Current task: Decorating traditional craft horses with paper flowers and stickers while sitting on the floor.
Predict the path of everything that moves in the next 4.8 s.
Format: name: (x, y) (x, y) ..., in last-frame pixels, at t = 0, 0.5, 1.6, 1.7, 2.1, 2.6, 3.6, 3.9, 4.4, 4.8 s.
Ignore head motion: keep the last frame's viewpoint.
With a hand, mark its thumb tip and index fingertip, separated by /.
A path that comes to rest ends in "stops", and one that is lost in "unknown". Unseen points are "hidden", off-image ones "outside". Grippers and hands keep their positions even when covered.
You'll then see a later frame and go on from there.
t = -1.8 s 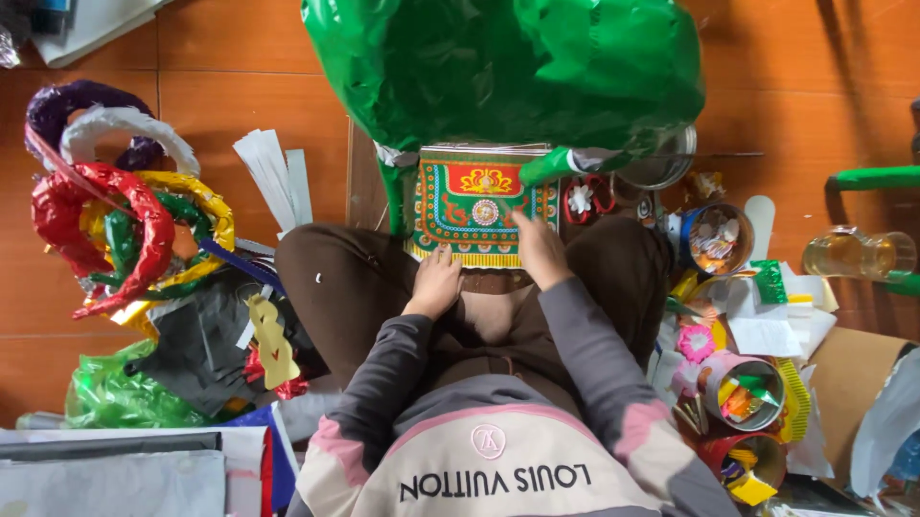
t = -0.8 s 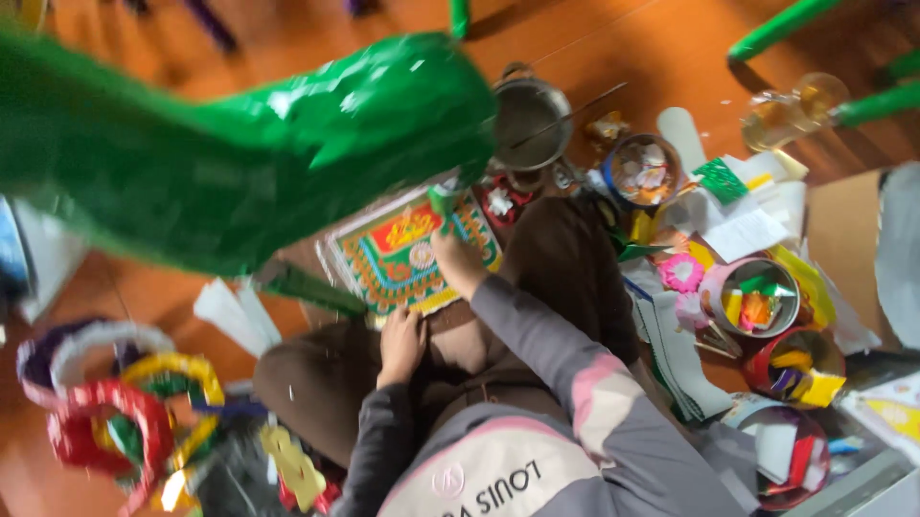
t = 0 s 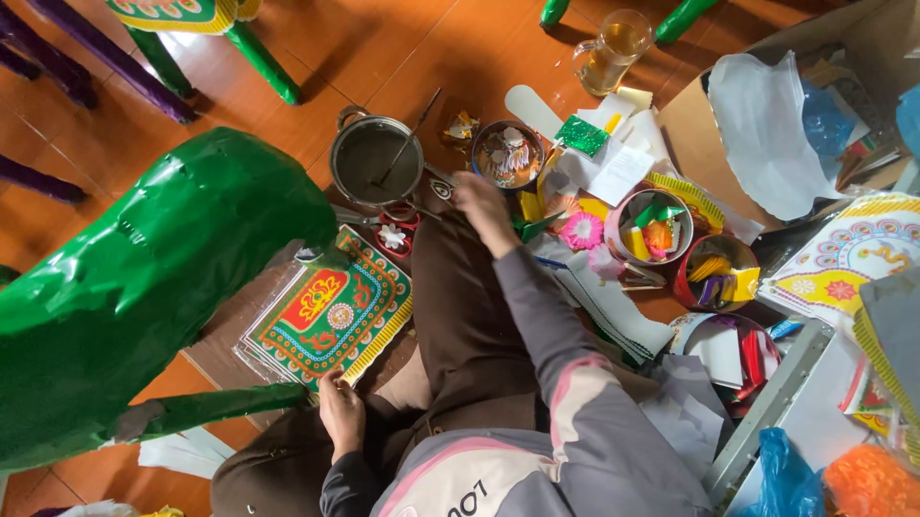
creased white handwritten note: (620, 174) (624, 173) outside outside outside outside outside outside outside outside
left hand: (343, 383)/(340, 372) (345, 385)/(332, 378) outside outside outside outside outside stops
right hand: (457, 186)/(452, 173) (600, 193)/(615, 186) outside outside (301, 476)/(293, 471) (322, 424)/(319, 424) stops

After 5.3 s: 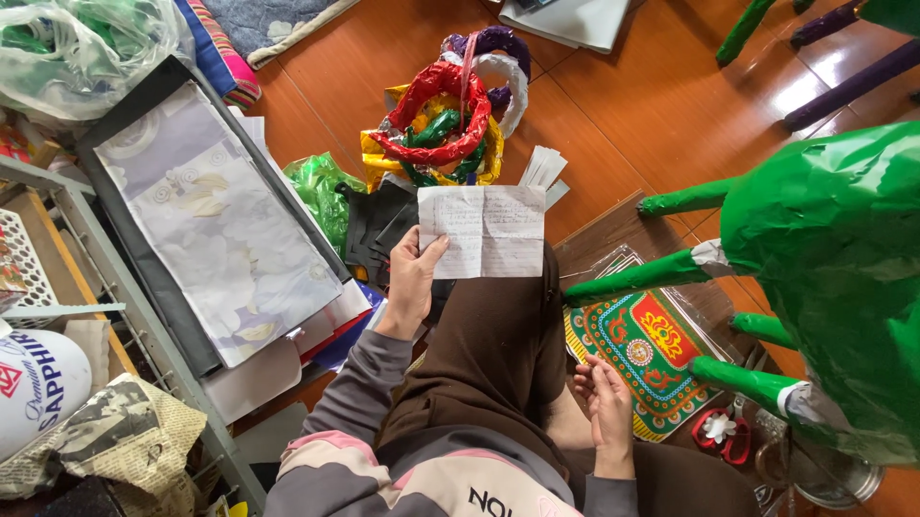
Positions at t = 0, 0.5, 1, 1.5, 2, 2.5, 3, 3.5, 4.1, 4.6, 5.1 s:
creased white handwritten note: (482, 231) (481, 232) (481, 235) (483, 236) (484, 236) (487, 236) (489, 237) (489, 237) (494, 240) (506, 241) (503, 243)
left hand: (448, 238)/(445, 226) (447, 237)/(445, 226) (447, 239)/(444, 228) (449, 241)/(446, 229) (449, 242)/(447, 229) (454, 240)/(451, 227) (455, 241)/(454, 228) (455, 242)/(452, 229) (459, 241)/(460, 230) (470, 236)/(470, 227) (468, 237)/(467, 227)

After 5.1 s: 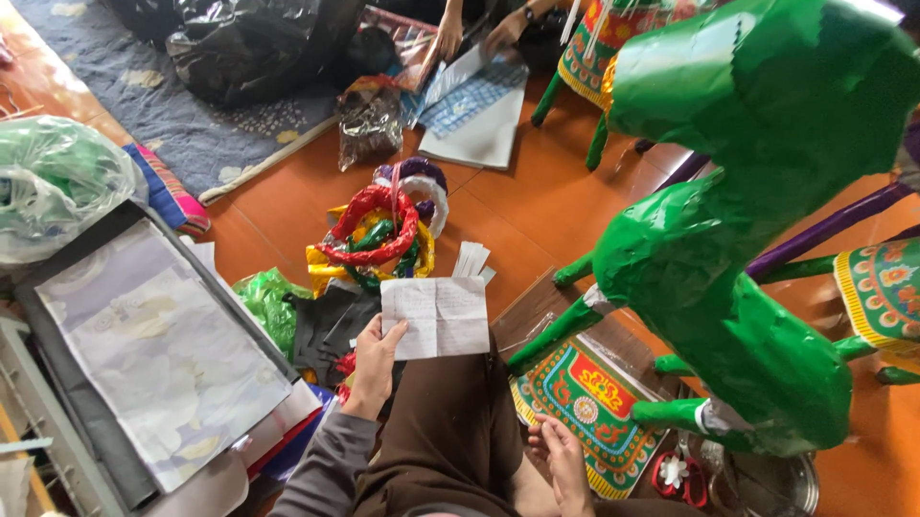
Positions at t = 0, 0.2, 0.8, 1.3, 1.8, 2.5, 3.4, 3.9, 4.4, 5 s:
creased white handwritten note: (434, 317) (428, 315) (248, 338) (229, 362) (226, 358) (215, 374) (215, 374) (215, 374) (215, 374) hidden
left hand: (407, 321)/(406, 313) (401, 325)/(401, 316) (219, 356)/(183, 354) (188, 387)/(174, 369) (216, 384)/(213, 382) (499, 351)/(498, 347) (322, 205)/(323, 209) outside (405, 211)/(423, 166) (520, 356)/(521, 349)
right hand: (544, 423)/(535, 416) (543, 427)/(535, 421) (537, 427)/(528, 419) (538, 427)/(530, 419) (536, 427)/(528, 419) (544, 428)/(541, 434) (538, 434)/(534, 433) unknown

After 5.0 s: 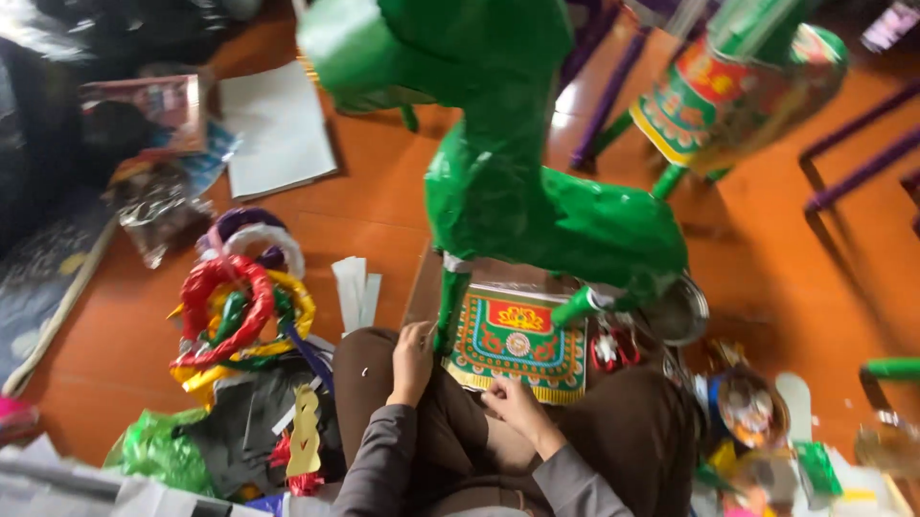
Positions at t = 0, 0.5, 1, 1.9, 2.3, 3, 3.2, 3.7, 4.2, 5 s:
dark wooden glue stick: hidden hidden (640, 331) (508, 156) (554, 315) (565, 321) (474, 282) (677, 321) (660, 337) hidden
left hand: (433, 331)/(431, 325) (414, 345)/(418, 338) (462, 343)/(450, 303) (455, 333)/(445, 320) (459, 340)/(447, 321) (461, 335)/(447, 321) (460, 341)/(446, 326) (462, 344)/(437, 303) (477, 377)/(487, 363) (492, 395)/(486, 385)
right hand: (483, 394)/(492, 401) (658, 347)/(668, 344) (649, 341)/(659, 328) (547, 205)/(544, 188) (556, 330)/(552, 325) (560, 319)/(561, 320) (485, 317)/(486, 312) (690, 338)/(688, 332) (666, 358)/(662, 351) (567, 399)/(555, 388)

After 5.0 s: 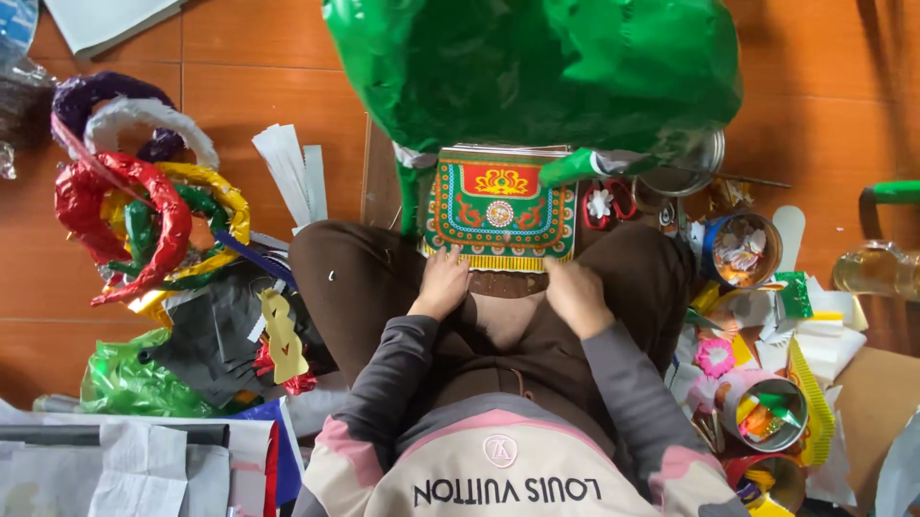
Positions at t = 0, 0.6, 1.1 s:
left hand: (472, 274)/(464, 264) (463, 262)/(464, 258) (254, 297)/(263, 302)
right hand: (554, 277)/(540, 264) (634, 310)/(632, 274) (650, 189)/(641, 175)

